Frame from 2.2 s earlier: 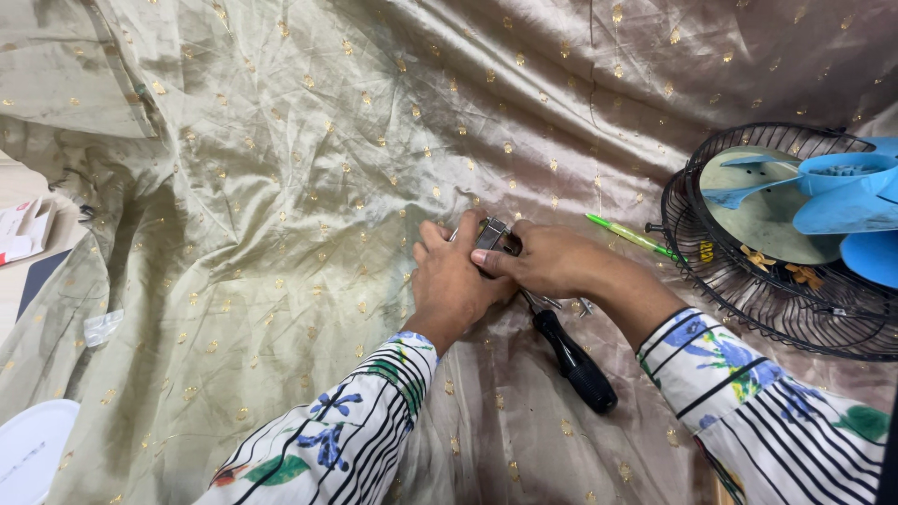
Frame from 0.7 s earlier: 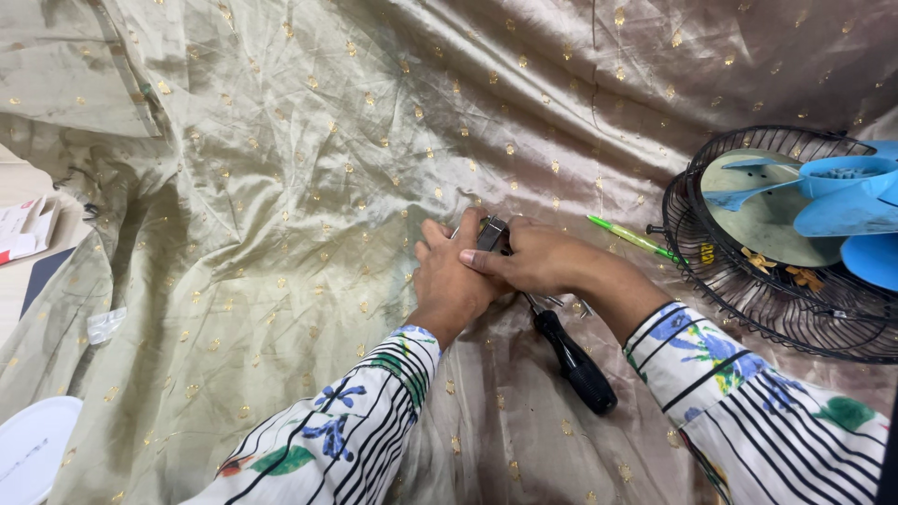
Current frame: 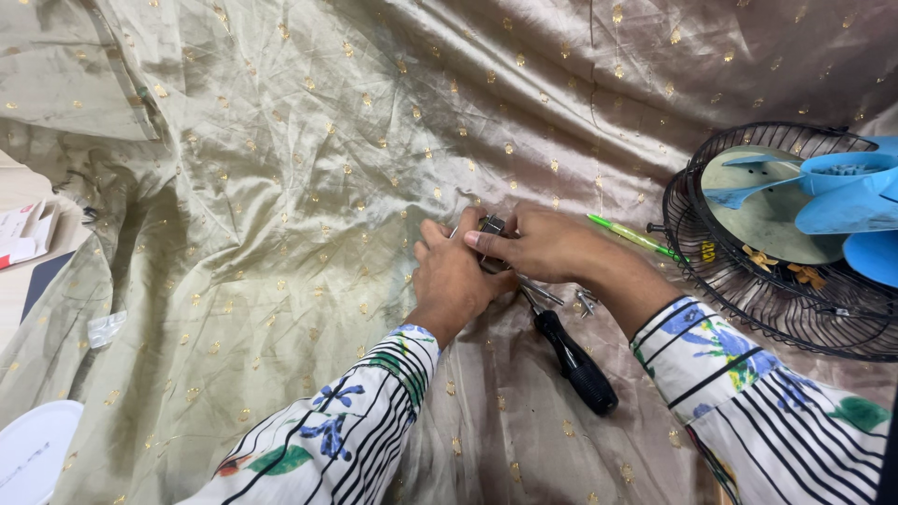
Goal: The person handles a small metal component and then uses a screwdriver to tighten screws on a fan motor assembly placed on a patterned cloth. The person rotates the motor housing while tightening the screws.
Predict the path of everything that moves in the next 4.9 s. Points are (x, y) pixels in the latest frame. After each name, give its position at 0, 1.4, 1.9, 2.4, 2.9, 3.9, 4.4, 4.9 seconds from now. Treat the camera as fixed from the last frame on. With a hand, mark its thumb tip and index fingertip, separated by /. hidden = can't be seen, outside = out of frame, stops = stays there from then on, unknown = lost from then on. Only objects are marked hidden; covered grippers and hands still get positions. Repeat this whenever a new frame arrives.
right hand: (474, 241)/(519, 244) (457, 253)/(496, 223) (472, 253)/(511, 237) (469, 247)/(504, 256) (474, 231)/(510, 246) (487, 218)/(521, 234) (484, 233)/(520, 237) (484, 235)/(526, 235)

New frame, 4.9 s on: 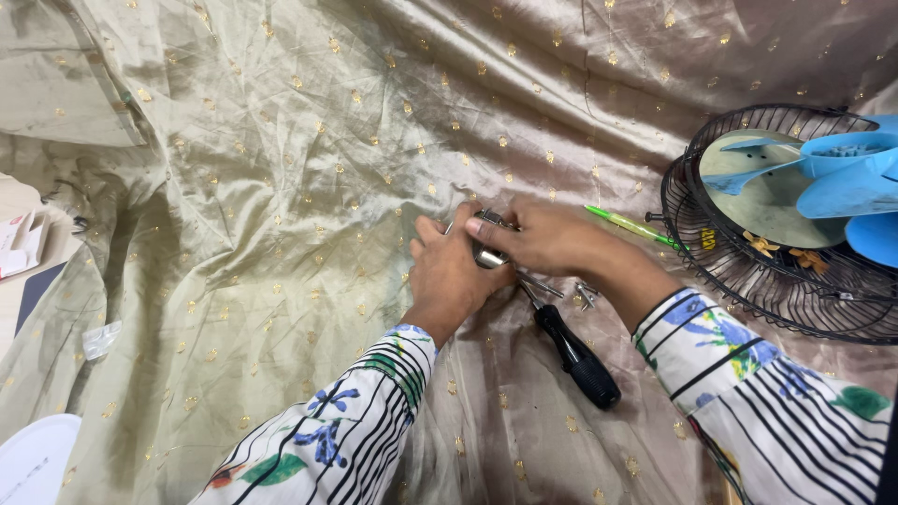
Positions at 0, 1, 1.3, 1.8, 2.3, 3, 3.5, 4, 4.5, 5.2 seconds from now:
right hand: (476, 232)/(519, 230) (464, 252)/(497, 241) (472, 232)/(516, 206) (480, 242)/(521, 216) (483, 249)/(514, 222) (495, 252)/(523, 214) (491, 252)/(517, 220) (492, 251)/(513, 223) (491, 252)/(514, 225) (491, 254)/(514, 233)

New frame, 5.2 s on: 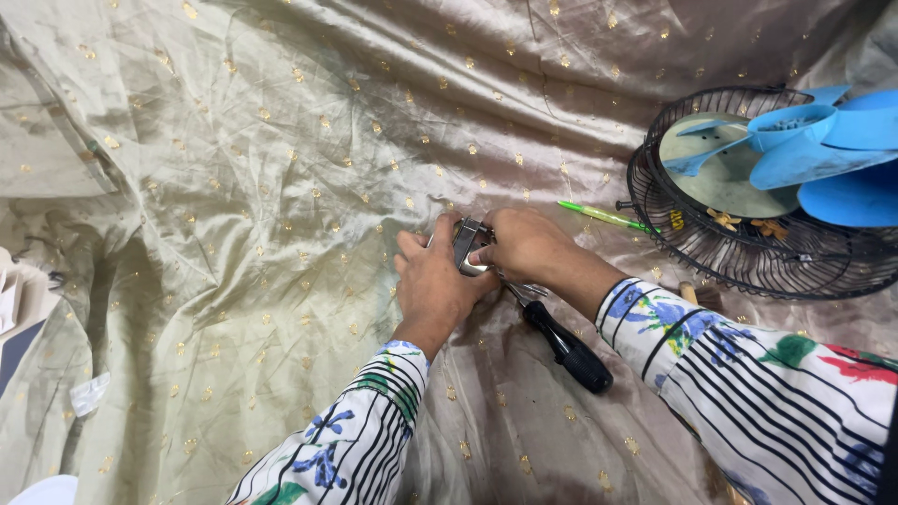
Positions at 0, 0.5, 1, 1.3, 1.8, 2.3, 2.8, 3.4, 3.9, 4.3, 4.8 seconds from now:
small metal fan motor: (469, 245) (465, 245) (487, 250) stops
left hand: (492, 282)/(455, 217) (487, 280)/(455, 218) (507, 289)/(472, 218) (514, 291)/(474, 218) (523, 285)/(478, 218) (522, 289)/(483, 218) (521, 292)/(483, 219) (520, 289)/(480, 217) (517, 288)/(485, 219) (518, 288)/(485, 216) (517, 288)/(488, 212)
right hand: (473, 264)/(493, 240) (466, 261)/(487, 218) (497, 267)/(519, 234) (507, 270)/(516, 244) (506, 268)/(518, 234) (512, 265)/(526, 239) (514, 261)/(523, 240) (514, 260)/(532, 238) (510, 260)/(527, 236) (508, 265)/(524, 232) (506, 265)/(522, 245)

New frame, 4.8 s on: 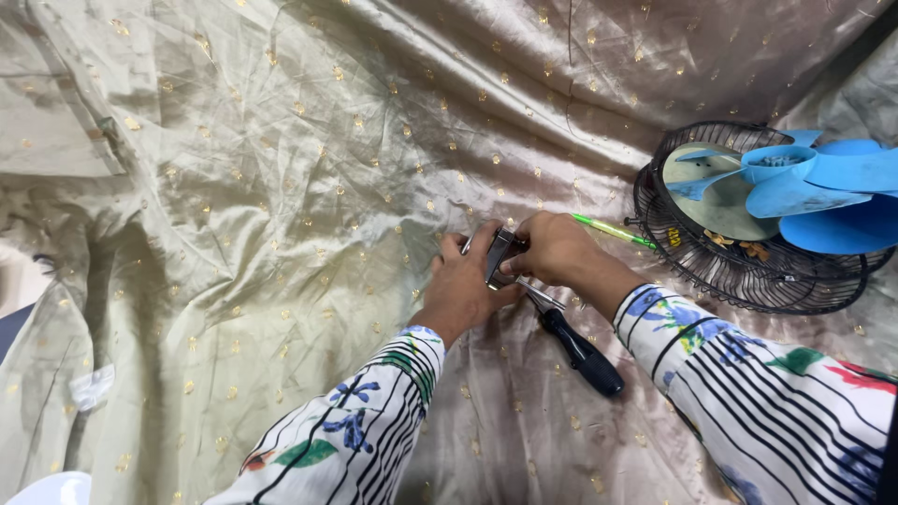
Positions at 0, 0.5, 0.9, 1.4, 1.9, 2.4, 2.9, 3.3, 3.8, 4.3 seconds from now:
right hand: (507, 272)/(522, 255) (506, 273)/(528, 231) (510, 269)/(527, 253) (510, 269)/(529, 243) (506, 274)/(529, 242) (506, 275)/(529, 245) (503, 274)/(524, 244) (504, 273)/(525, 248) (503, 274)/(526, 241) (504, 273)/(528, 235)

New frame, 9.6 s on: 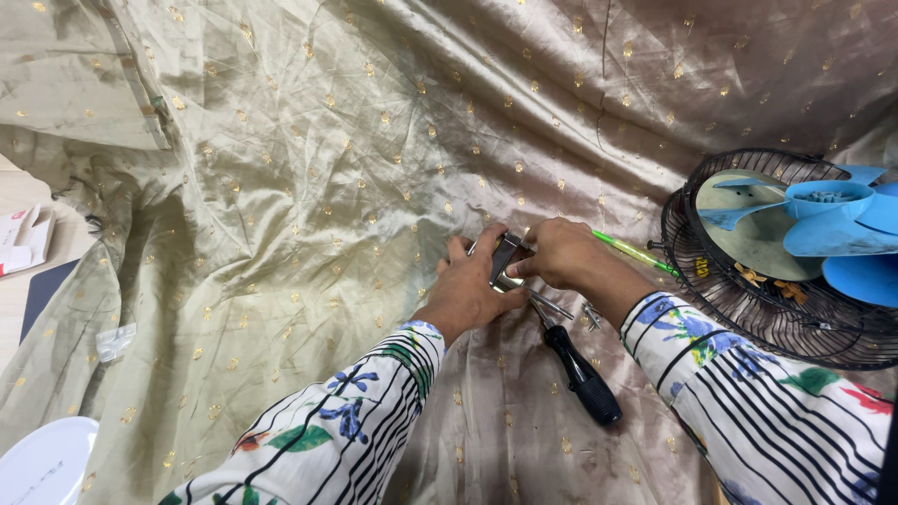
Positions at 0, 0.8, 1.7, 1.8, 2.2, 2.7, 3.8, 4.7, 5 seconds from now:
right hand: (510, 278)/(530, 248) (505, 276)/(537, 226) (506, 276)/(532, 225) (510, 278)/(527, 253) (508, 276)/(530, 231) (507, 278)/(535, 238) (509, 280)/(529, 255) (507, 277)/(536, 237) (511, 277)/(533, 246)

